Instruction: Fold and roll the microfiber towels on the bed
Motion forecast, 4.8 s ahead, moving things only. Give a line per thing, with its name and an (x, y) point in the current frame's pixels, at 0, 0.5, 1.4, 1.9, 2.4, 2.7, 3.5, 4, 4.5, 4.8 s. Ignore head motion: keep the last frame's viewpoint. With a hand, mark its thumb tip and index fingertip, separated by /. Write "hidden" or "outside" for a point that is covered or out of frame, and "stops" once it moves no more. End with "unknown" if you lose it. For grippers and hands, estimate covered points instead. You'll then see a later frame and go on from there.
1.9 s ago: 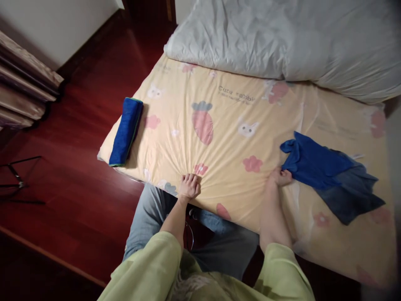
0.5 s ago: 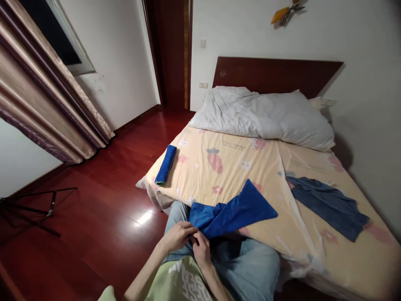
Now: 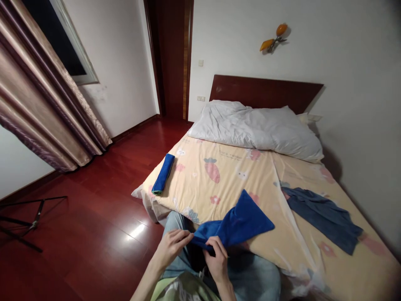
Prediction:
bright blue microfiber towel: (233, 226) (220, 253) (188, 251) (193, 218) (203, 184) (187, 181) (194, 166) (183, 162) (163, 170) (157, 170)
left hand: (187, 240)/(195, 235) (166, 228)/(175, 221) (140, 222)/(148, 219) (163, 181)/(169, 181) (192, 152)/(184, 153) (188, 157)/(172, 166) (203, 135)/(195, 130) (202, 133)/(197, 131) (157, 133)/(148, 128) (148, 132)/(145, 130)
right hand: (209, 244)/(206, 248) (211, 270)/(205, 256) (221, 279)/(218, 278) (235, 241)/(240, 246) (238, 229)/(245, 237) (194, 244)/(197, 254) (229, 195)/(231, 194) (200, 200)/(199, 198) (234, 213)/(231, 211) (238, 222)/(236, 221)

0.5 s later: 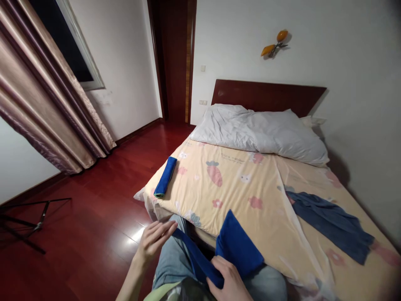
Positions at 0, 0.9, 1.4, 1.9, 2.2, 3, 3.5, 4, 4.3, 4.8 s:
bright blue microfiber towel: (222, 258) (190, 255) (195, 221) (205, 187) (190, 184) (197, 169) (186, 165) (166, 172) (160, 173) (167, 172)
left hand: (168, 230)/(178, 223) (143, 224)/(151, 220) (166, 184)/(172, 184) (195, 155)/(187, 157) (191, 160)/(175, 169) (206, 138)/(198, 133) (205, 137)/(200, 135) (161, 136)/(152, 131) (153, 136)/(149, 134) (175, 147)/(172, 145)
right hand: (213, 276)/(207, 261) (224, 285)/(221, 284) (238, 246)/(243, 252) (241, 234)/(248, 243) (196, 248)/(199, 259) (232, 199)/(233, 198) (202, 204)/(201, 201) (236, 217)/(234, 216) (241, 226)/(239, 226) (180, 235)/(184, 229)

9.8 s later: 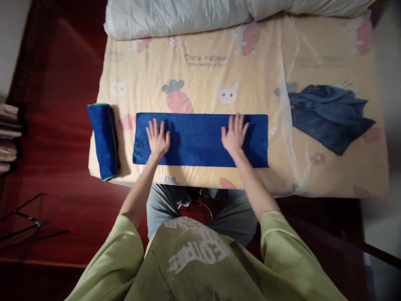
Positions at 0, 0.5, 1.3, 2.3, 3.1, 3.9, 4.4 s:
bright blue microfiber towel: (200, 140) (200, 140) (200, 140) (200, 140) (196, 140) (197, 140) (191, 145)
left hand: (163, 130)/(156, 120) (175, 154)/(170, 142) (151, 160)/(138, 153) (208, 187)/(206, 175) (197, 166)/(194, 162) (198, 163)/(196, 161) (178, 177)/(175, 172)
right hand: (231, 126)/(239, 115) (191, 155)/(194, 143) (255, 162)/(267, 156) (214, 129)/(206, 127) (196, 120)/(195, 115) (193, 123)/(193, 121) (198, 118)/(197, 113)

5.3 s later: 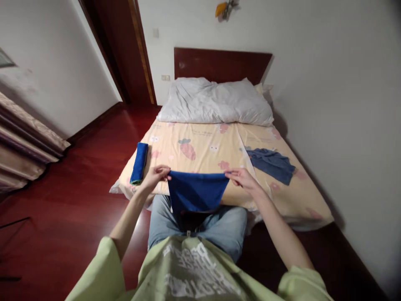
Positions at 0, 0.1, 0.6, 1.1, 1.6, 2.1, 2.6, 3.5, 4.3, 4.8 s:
bright blue microfiber towel: (197, 191) (197, 187) (206, 137) (197, 179) (198, 178) (198, 181) (197, 181) (197, 181) (198, 170) (198, 166)
left hand: (172, 169)/(169, 170) (176, 159)/(173, 159) (177, 125)/(176, 125) (178, 191)/(176, 192) (175, 188)/(175, 189) (185, 162)/(187, 160) (185, 159)/(187, 160) (187, 158)/(187, 158) (186, 150)/(187, 150) (197, 161)/(198, 155)
right hand: (223, 175)/(223, 173) (224, 166)/(225, 165) (235, 138)/(235, 138) (210, 201)/(212, 203) (217, 190)/(220, 193) (214, 164)/(215, 166) (215, 164)/(216, 166) (214, 163)/(216, 163) (213, 155)/(215, 155) (199, 159)/(200, 154)

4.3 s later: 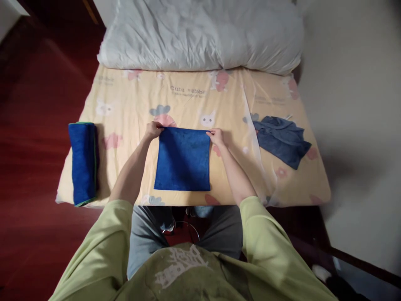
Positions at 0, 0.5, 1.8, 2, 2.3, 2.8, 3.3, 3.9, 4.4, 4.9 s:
bright blue microfiber towel: (183, 159) (183, 155) (183, 156) (183, 155) (183, 152) stops
left hand: (162, 130)/(163, 128) (180, 147)/(181, 137) (158, 184)/(164, 178) (156, 182)/(162, 177) (158, 170)/(159, 169) (159, 168)/(158, 167) (158, 178)/(163, 167) (159, 172)/(163, 164) (155, 167)/(158, 166) (156, 165)/(157, 160)
right hand: (204, 133)/(205, 132) (184, 144)/(184, 135) (209, 183)/(201, 179) (209, 182)/(202, 178) (207, 170)/(209, 175) unknown

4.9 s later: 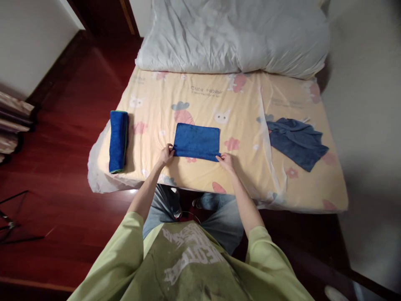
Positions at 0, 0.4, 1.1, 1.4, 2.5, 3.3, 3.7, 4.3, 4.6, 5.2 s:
left hand: (173, 151)/(174, 147) (176, 157)/(182, 150) (173, 158)/(178, 155) (174, 153)/(175, 151) (174, 152)/(179, 147) (175, 144)/(176, 142) (176, 152)/(181, 145) (175, 136)/(177, 135) (177, 134)/(177, 134) (185, 144)/(186, 135)
right hand: (214, 154)/(219, 157) (216, 162)/(211, 156) (220, 164)/(214, 159) (217, 157)/(217, 159) (215, 159)/(213, 152) (214, 145)/(218, 147) (214, 154)/(211, 149) (215, 140)/(216, 140) (214, 139)/(217, 142) (214, 143)/(217, 146)

